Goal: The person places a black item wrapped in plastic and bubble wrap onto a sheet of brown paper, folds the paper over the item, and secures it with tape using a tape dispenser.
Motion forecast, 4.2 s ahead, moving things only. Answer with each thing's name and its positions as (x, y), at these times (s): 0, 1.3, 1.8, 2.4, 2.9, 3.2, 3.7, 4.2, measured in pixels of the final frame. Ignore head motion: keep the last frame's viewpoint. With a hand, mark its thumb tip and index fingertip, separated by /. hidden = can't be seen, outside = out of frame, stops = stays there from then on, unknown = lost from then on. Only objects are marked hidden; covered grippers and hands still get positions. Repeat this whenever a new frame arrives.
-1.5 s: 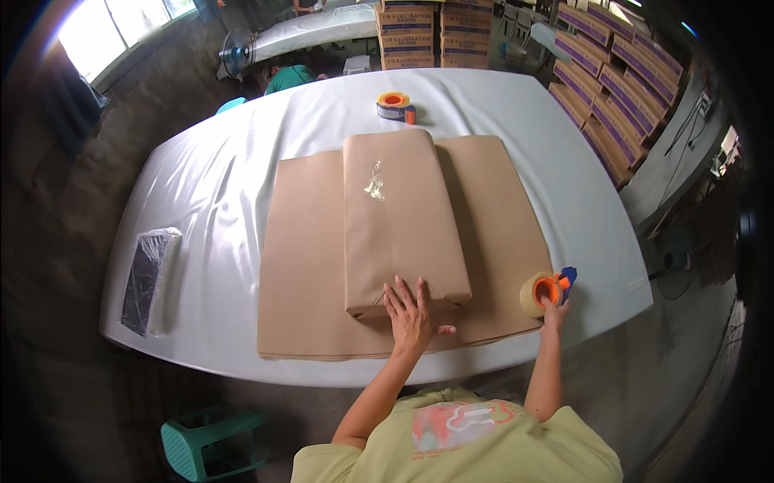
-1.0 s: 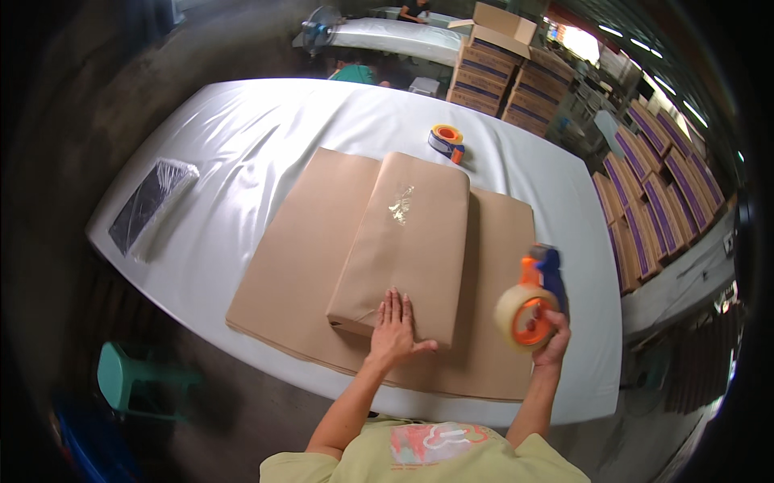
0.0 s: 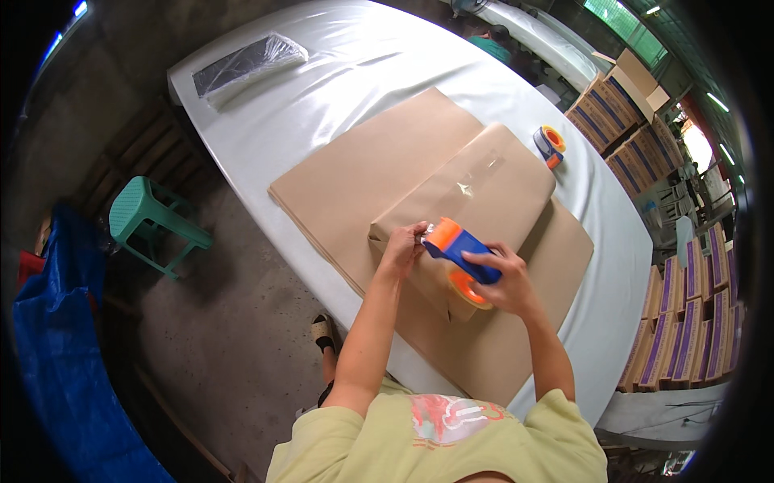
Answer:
brown paper-wrapped parcel: (469, 211) (469, 211) (469, 211) (469, 211) (469, 211) (467, 210) (481, 216) (433, 230)
blue and orange dispenser with clear tape: (464, 263) (462, 280) (500, 307) (540, 440) (539, 414) (546, 399) stops
left hand: (417, 220)/(427, 226) (443, 258)/(437, 223) (430, 267)/(423, 224) (457, 270)/(435, 226) (475, 373)/(503, 356) (424, 251)/(413, 214) (419, 221)/(408, 214) (448, 187)/(464, 171)
right hand: (479, 286)/(470, 259) (453, 285)/(440, 266) (483, 301)/(482, 290) (544, 426)/(539, 428) (547, 426)/(545, 414) (562, 402)/(572, 402) (502, 294)/(494, 286) (294, 233)/(309, 222)

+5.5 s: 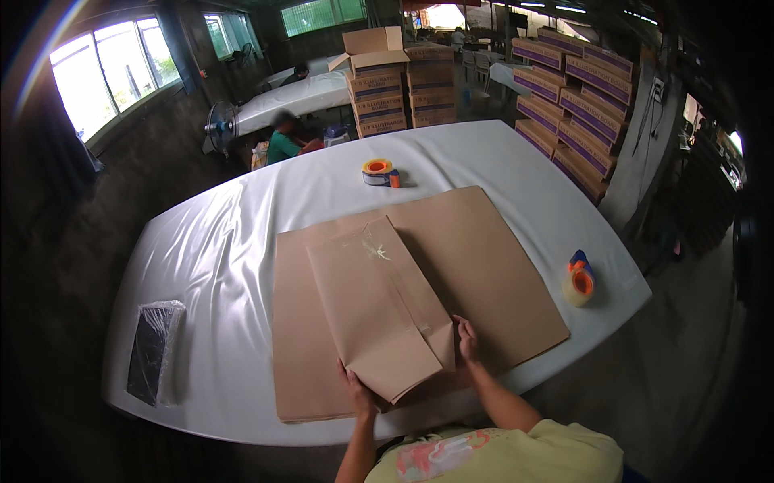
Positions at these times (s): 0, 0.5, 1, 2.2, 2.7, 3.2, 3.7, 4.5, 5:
brown paper-wrapped parcel: (381, 308) (378, 303) (376, 300) (377, 305) (372, 295) (372, 292) (373, 291) (374, 289) (376, 283)
left hand: (348, 370)/(342, 358) (367, 367)/(332, 346) (396, 403)/(386, 387) (397, 384)/(397, 379) (368, 369)/(365, 331) (380, 358)/(366, 321) (378, 348)/(375, 327) (345, 366)/(356, 335) (370, 348)/(372, 342)
right hand: (453, 325)/(455, 314) (447, 337)/(445, 301) (439, 399)/(431, 376) (369, 337)/(361, 310) (393, 353)/(373, 336) (437, 326)/(414, 305) (433, 343)/(410, 334) (405, 347)/(396, 344) (405, 338)/(402, 337)

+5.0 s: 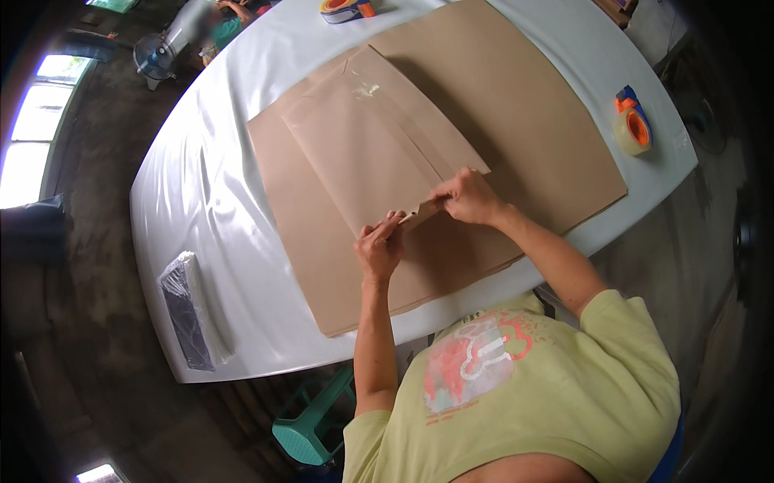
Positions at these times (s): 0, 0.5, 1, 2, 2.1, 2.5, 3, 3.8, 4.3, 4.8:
brown paper-wrapped parcel: (381, 142) (369, 141) (360, 161) (364, 163) (357, 174) (348, 183) stops
blue and orange dispenser with clear tape: (631, 124) (631, 124) (631, 124) (567, 50) (484, 77) (334, 236) (412, 220) (391, 220) (395, 223) (457, 190)
left hand: (398, 221)/(398, 215) (400, 206)/(349, 198) (410, 230)/(378, 213) (368, 208)/(357, 191) (338, 222)/(351, 195) (313, 241)/(345, 195) (335, 204)/(346, 190) (323, 224)/(290, 258) (384, 214)/(345, 204) (393, 204)/(367, 194)
right hand: (438, 203)/(434, 202) (424, 192)/(417, 116) (399, 219)/(415, 165) (584, 67)/(569, 45) (516, 82)/(480, 39) (364, 209)/(328, 209) (463, 204)/(424, 198) (409, 208)/(385, 202) (406, 205)/(374, 209) (451, 186)/(438, 171)

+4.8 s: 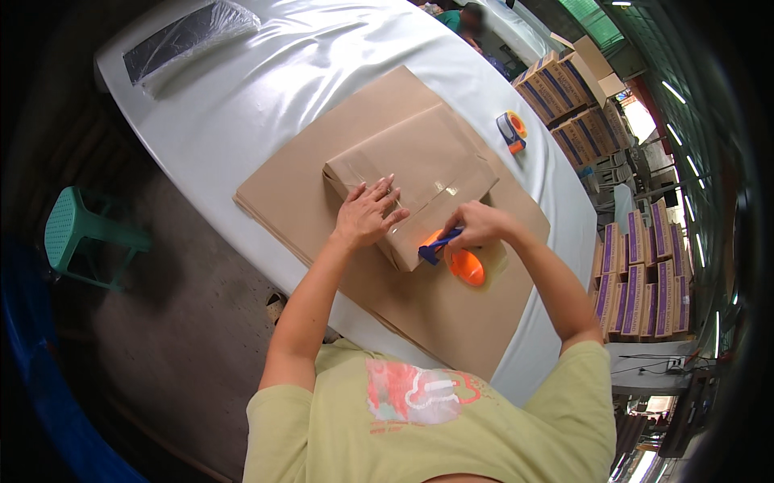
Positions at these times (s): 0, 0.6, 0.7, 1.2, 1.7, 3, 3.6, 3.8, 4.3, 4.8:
brown paper-wrapped parcel: (411, 179) (411, 179) (411, 179) (411, 179) (424, 163) (455, 59) stops
blue and orange dispenser with clear tape: (460, 257) (501, 375) (489, 383) (501, 376) stops
black item wrapped in plastic: (189, 43) (189, 43) (189, 43) (189, 43) (189, 43) (189, 43) (191, 43) (198, 63) (201, 70) (193, 104)
left hand: (406, 214)/(395, 189) (419, 232)/(403, 191) (410, 233)/(395, 189) (346, 287)/(366, 262) unknown
right hand: (454, 252)/(449, 239) (494, 360)/(492, 366) (498, 373)/(489, 377) (493, 349)/(504, 380) (387, 250)/(413, 227) (290, 184)/(289, 170) (194, 103)/(224, 93) (201, 73)/(221, 84) (218, 44)/(210, 50) (224, 60)/(208, 77)

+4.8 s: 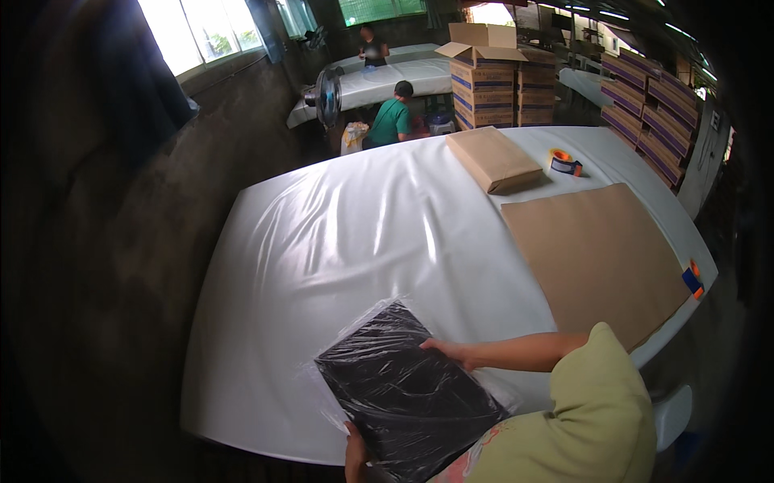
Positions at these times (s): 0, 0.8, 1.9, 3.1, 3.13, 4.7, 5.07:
black item wrapped in plastic: (399, 392) (491, 410) (619, 251) (623, 258) (620, 257) (623, 276) (618, 268)
left hand: (343, 421)/(365, 420) (449, 460)/(453, 442) (631, 289)/(607, 272) (613, 308)/(603, 278) (607, 314)/(595, 289) (632, 281)/(604, 274) (630, 281)/(607, 270)
right hand: (421, 344)/(417, 367) (570, 409)/(572, 375) (664, 267)/(657, 247) (691, 225)/(678, 221) (690, 229)/(678, 222) (659, 266)/(655, 254) (653, 270)/(649, 256)

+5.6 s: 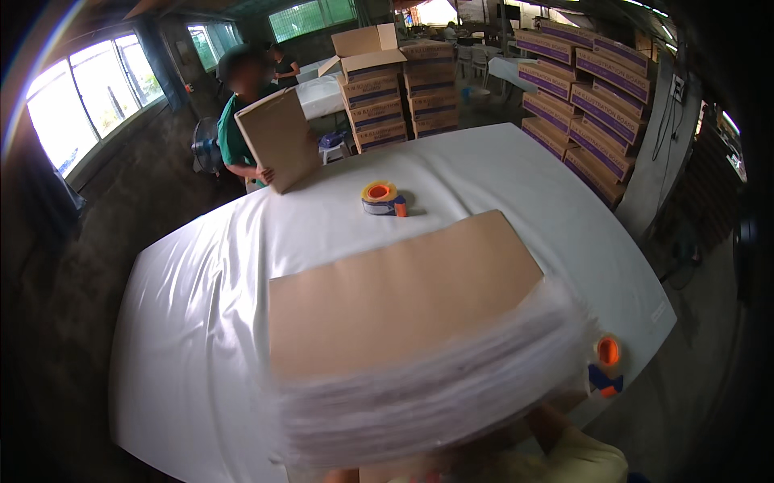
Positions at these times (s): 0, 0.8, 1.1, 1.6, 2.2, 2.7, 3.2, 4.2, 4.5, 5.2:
black item wrapped in plastic: (429, 386) (417, 346) (416, 351) (417, 348) (443, 337) (446, 335) (450, 331) (450, 332) (456, 332) (456, 336)
brown paper sheet: (414, 332) (414, 332) (387, 367) (343, 390) (412, 360) (420, 362) (423, 355) (420, 350) (436, 346) (440, 360)
left hand: (377, 409)/(347, 387) (368, 342)/(347, 346) (295, 396)/(272, 395) (294, 389)/(284, 363) (439, 364)/(435, 320) (450, 359)/(443, 312) (472, 359)/(452, 322) (373, 321)/(354, 312) unknown
right hand: (474, 381)/(498, 343) (449, 324)/(456, 330) (453, 321)/(456, 327) (448, 321)/(452, 324) (441, 323)/(448, 327) (443, 318)/(450, 325) (445, 315)/(452, 324) (448, 327)/(453, 332) (447, 330)/(471, 315) (553, 327)/(567, 304)

